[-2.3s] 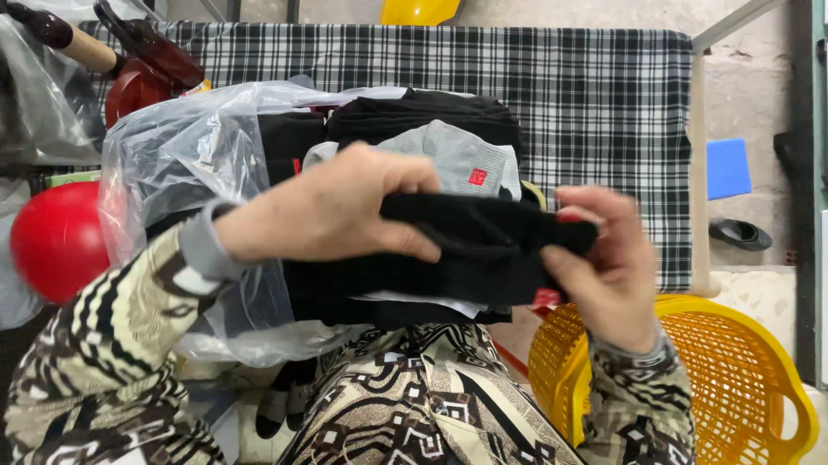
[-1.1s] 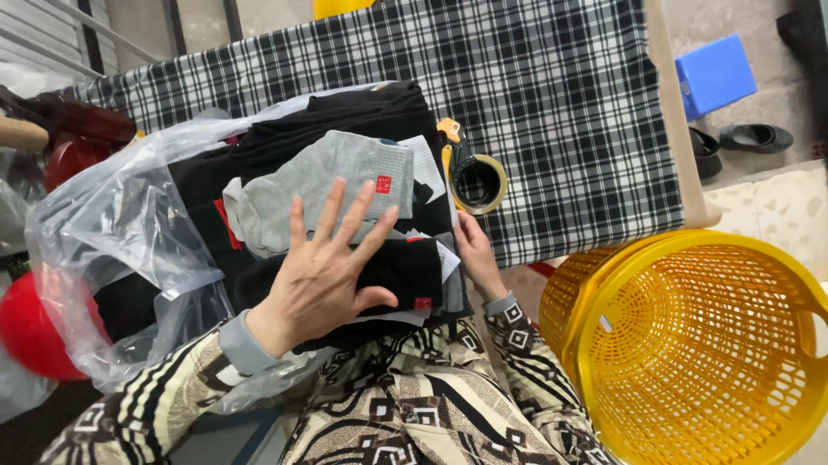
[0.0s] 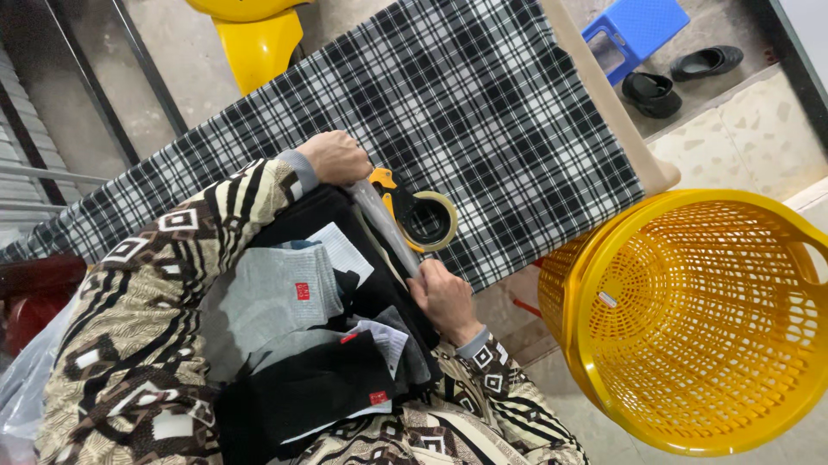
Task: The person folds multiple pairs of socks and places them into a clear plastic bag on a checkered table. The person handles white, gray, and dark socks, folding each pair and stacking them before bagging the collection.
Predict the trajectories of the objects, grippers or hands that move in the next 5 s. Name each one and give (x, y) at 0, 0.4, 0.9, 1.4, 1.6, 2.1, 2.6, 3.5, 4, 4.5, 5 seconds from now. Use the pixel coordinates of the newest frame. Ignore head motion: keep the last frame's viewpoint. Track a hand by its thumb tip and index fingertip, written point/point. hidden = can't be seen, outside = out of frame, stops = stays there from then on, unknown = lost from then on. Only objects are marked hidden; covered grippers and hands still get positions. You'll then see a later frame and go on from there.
large clear plastic bag: (298, 304) (299, 299) (277, 310) (273, 312) (274, 309) (272, 308) (277, 294) (276, 303) (273, 302) (264, 284) (255, 294)
left hand: (357, 177)/(348, 169) (341, 180)/(340, 181) (328, 170)/(315, 173) (318, 186)/(319, 183) (326, 179)/(327, 178) (352, 190)/(356, 193) (356, 197)/(366, 185) (370, 172)/(367, 183) (333, 181)/(333, 181) (334, 119)/(329, 127) (334, 156)/(336, 154)
right hand: (413, 278)/(424, 279) (416, 291)/(423, 297) (411, 269)/(404, 267) (407, 259)/(405, 259) (409, 257)/(406, 257) (416, 260)/(419, 266) (439, 235)/(429, 252) (403, 249)/(400, 250) (410, 240)/(404, 247) (427, 237)/(418, 236) (438, 266)/(425, 266)

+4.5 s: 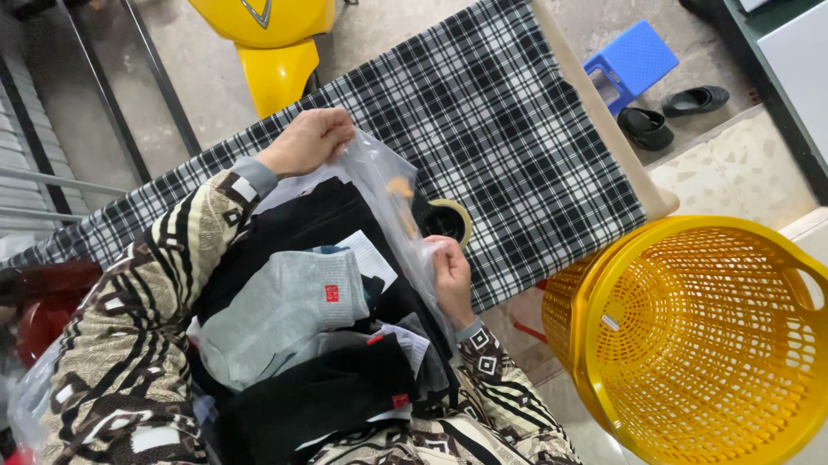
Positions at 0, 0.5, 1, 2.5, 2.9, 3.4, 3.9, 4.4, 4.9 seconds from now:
large clear plastic bag: (278, 291) (271, 297) (262, 300) outside outside (246, 340) (265, 322) (223, 381) outside
left hand: (353, 136)/(346, 143) (351, 170)/(353, 168) (433, 410)/(462, 365) outside outside (237, 430)/(219, 409) (242, 395)/(205, 363) outside outside
right hand: (435, 252)/(425, 250) (444, 281)/(430, 281) (465, 308)/(456, 305) (418, 247)/(427, 229) (242, 413)/(187, 405) (151, 363)/(122, 345) (279, 408)/(207, 375) (179, 227)/(189, 222) (296, 185)/(240, 114)

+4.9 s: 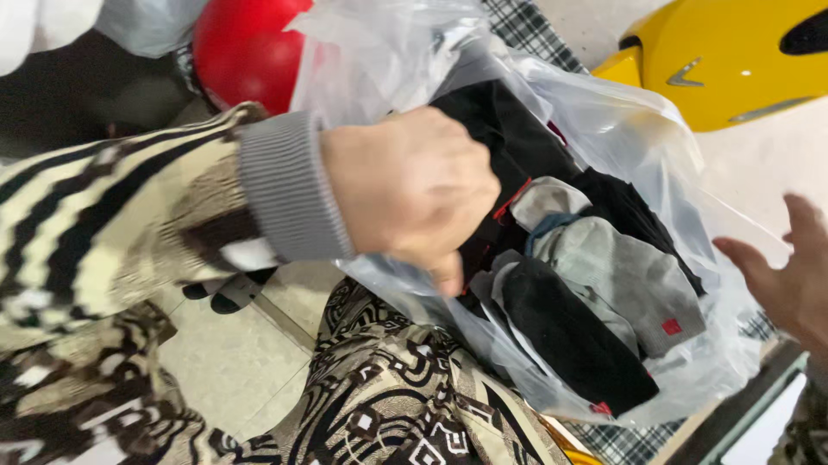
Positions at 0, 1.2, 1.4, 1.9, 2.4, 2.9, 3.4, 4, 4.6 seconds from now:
large clear plastic bag: (524, 213) (579, 247) (579, 236) (605, 238) (602, 271) (592, 266) (513, 232) (507, 258) (501, 230)
left hand: (366, 234)/(340, 232) (598, 366)/(665, 299) (591, 358)/(618, 297) (607, 359)/(667, 354) (600, 369)/(629, 376) (574, 351)/(582, 339) (453, 198)/(436, 189) (460, 269)/(481, 259) (597, 126)/(596, 40)
right hand: (707, 237)/(784, 190) outside outside (738, 393)/(763, 415) (670, 373)/(678, 369) (680, 425)/(699, 420) (531, 334)/(542, 279) (468, 216)/(466, 168) (727, 54)/outside

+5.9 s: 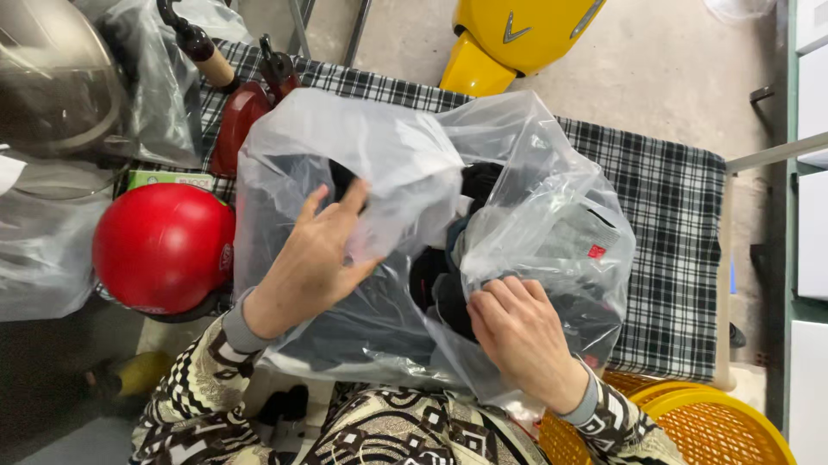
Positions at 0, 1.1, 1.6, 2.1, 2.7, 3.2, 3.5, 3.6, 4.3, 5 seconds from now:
large clear plastic bag: (433, 245) (443, 254) (422, 252) (424, 261) (454, 244) (450, 246) (457, 252) (457, 252) (458, 251) (454, 243)
left hand: (366, 281)/(341, 202) (465, 309)/(482, 279) (493, 336)/(509, 264) (260, 285)/(259, 287) (482, 281)/(483, 222) (369, 256)/(377, 223) (453, 272)/(464, 231) (495, 284)/(497, 229) (352, 252)/(346, 214) (345, 251)/(340, 247)
right hand: (469, 317)/(485, 296) (467, 357)/(460, 337) (459, 278)/(457, 220) (526, 386)/(522, 352) (504, 305)/(513, 240) (508, 369)/(512, 283) (509, 320)/(517, 263) (504, 306)/(522, 247) (438, 285)/(425, 239) (374, 254)/(364, 232)

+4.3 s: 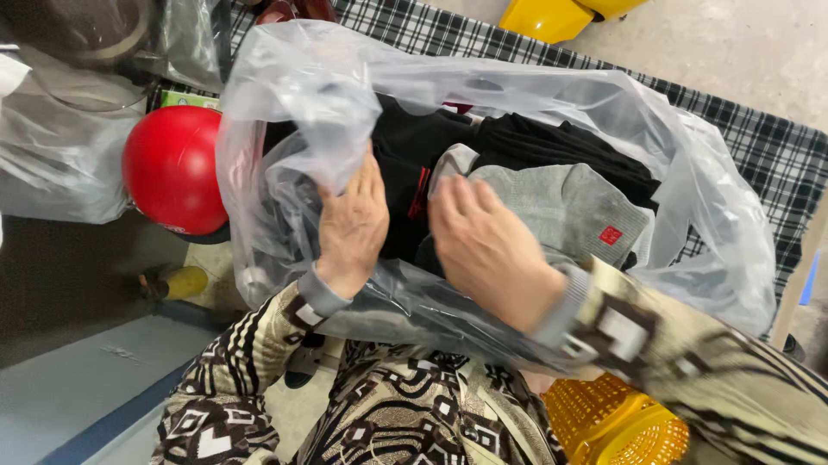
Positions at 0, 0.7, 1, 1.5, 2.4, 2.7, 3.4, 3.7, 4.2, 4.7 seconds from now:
left hand: (369, 195)/(365, 152) (362, 194)/(358, 189) (332, 194)/(329, 197) (334, 212)/(339, 201) (317, 237)/(320, 234) (322, 218)/(303, 216) (347, 126)/(341, 91) (324, 121)/(324, 108) (380, 179)/(378, 167) (378, 178)/(385, 171)
right hand: (458, 241)/(449, 190) (393, 199)/(384, 174) (386, 155)/(377, 132) (403, 199)/(406, 195) (392, 244)/(404, 227) (381, 232)/(388, 211) (385, 128)/(394, 116) (394, 152)/(403, 140) (415, 150)/(419, 119) (435, 143)/(438, 133)

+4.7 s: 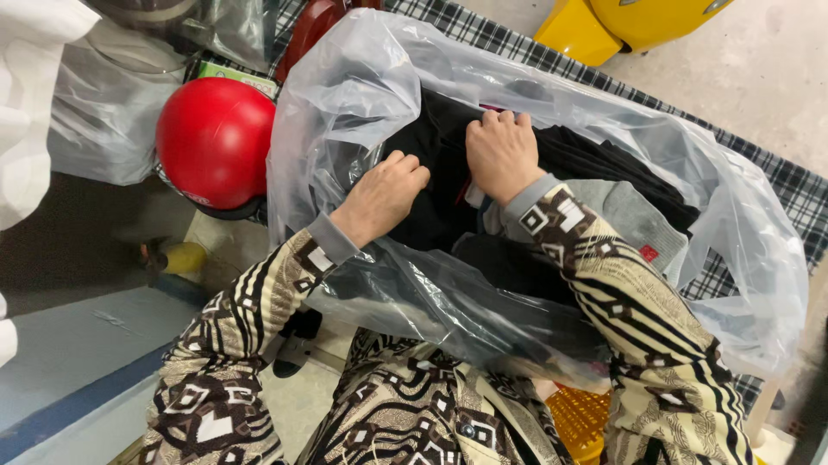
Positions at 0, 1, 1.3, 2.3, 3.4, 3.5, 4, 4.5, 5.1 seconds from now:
large clear plastic bag: (524, 207) (524, 207) (514, 216) (493, 213) (493, 213) (493, 213) (532, 202) (528, 208) (528, 208)
left hand: (414, 180)/(423, 174) (511, 222)/(537, 174) (432, 266)/(434, 249) (506, 302)/(541, 266) (577, 259)/(581, 180) (573, 263)/(578, 180) (565, 267)/(570, 179) (546, 257)/(570, 197) (441, 225)/(446, 216)
right hand: (473, 153)/(477, 143) (596, 264)/(645, 214) (610, 384)/(650, 370) (543, 342)/(567, 287) (570, 247)/(618, 200) (564, 245)/(616, 201) (706, 204)/outside (554, 255)/(616, 209) (604, 337)/(630, 344)

